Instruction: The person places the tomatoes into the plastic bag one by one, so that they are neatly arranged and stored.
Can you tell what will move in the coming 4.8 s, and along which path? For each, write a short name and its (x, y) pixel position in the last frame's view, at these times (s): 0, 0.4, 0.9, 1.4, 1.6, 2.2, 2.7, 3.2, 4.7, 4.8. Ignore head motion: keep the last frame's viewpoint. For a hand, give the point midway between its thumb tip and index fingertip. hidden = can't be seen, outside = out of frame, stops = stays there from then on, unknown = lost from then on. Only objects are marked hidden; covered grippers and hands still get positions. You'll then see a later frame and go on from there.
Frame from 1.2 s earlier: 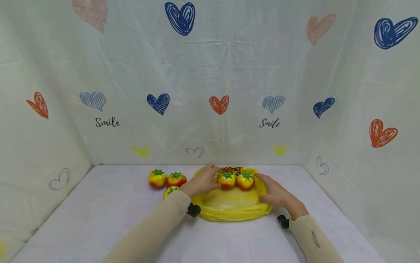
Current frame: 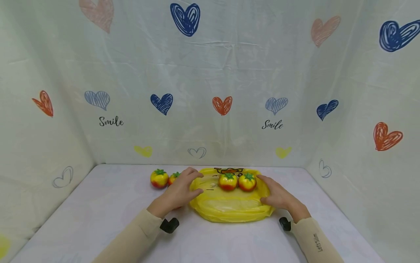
left hand: (201, 186) (193, 188) (186, 192) (180, 194) (179, 194) (177, 195) (177, 197) stops

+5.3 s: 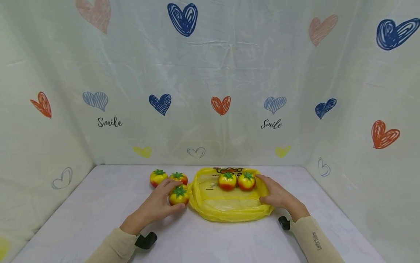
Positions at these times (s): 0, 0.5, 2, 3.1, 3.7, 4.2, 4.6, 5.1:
yellow-red toy tomato: (179, 196) (182, 193) (205, 178) (212, 181) stops
left hand: (181, 196) (184, 194) (208, 178) (214, 182) (213, 182) stops

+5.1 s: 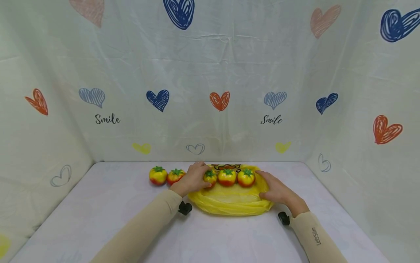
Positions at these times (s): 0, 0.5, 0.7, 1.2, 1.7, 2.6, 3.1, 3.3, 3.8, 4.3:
left hand: (209, 179) (210, 179) (209, 178) (208, 180) (200, 183) (179, 184) (166, 182) (163, 180) (157, 177) (156, 174)

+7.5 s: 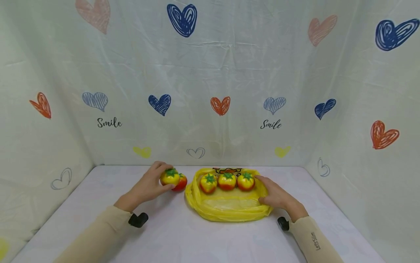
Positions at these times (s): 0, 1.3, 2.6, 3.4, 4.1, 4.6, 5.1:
yellow-red toy tomato: (171, 178) (200, 180) (229, 190) (236, 195) (240, 196) (241, 197) (243, 198)
left hand: (171, 179) (202, 181) (231, 192) (240, 196) (242, 196) stops

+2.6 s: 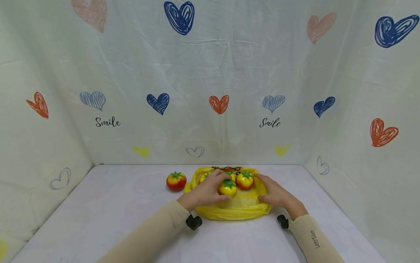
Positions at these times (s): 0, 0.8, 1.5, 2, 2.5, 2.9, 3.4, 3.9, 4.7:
yellow-red toy tomato: (228, 189) (235, 193) (239, 194) stops
left hand: (230, 191) (239, 194) (242, 195) (243, 196) (243, 197) (242, 196) (241, 196) (240, 195) (230, 194)

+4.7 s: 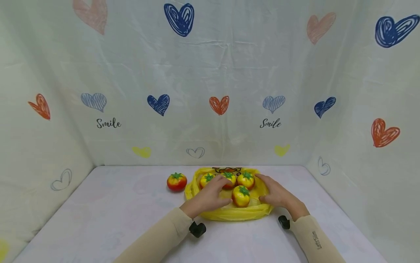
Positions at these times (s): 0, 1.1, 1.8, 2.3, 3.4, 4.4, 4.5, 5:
left hand: (231, 195) (208, 193) (191, 183) (182, 178) (177, 182) (177, 180) (177, 179) (180, 175)

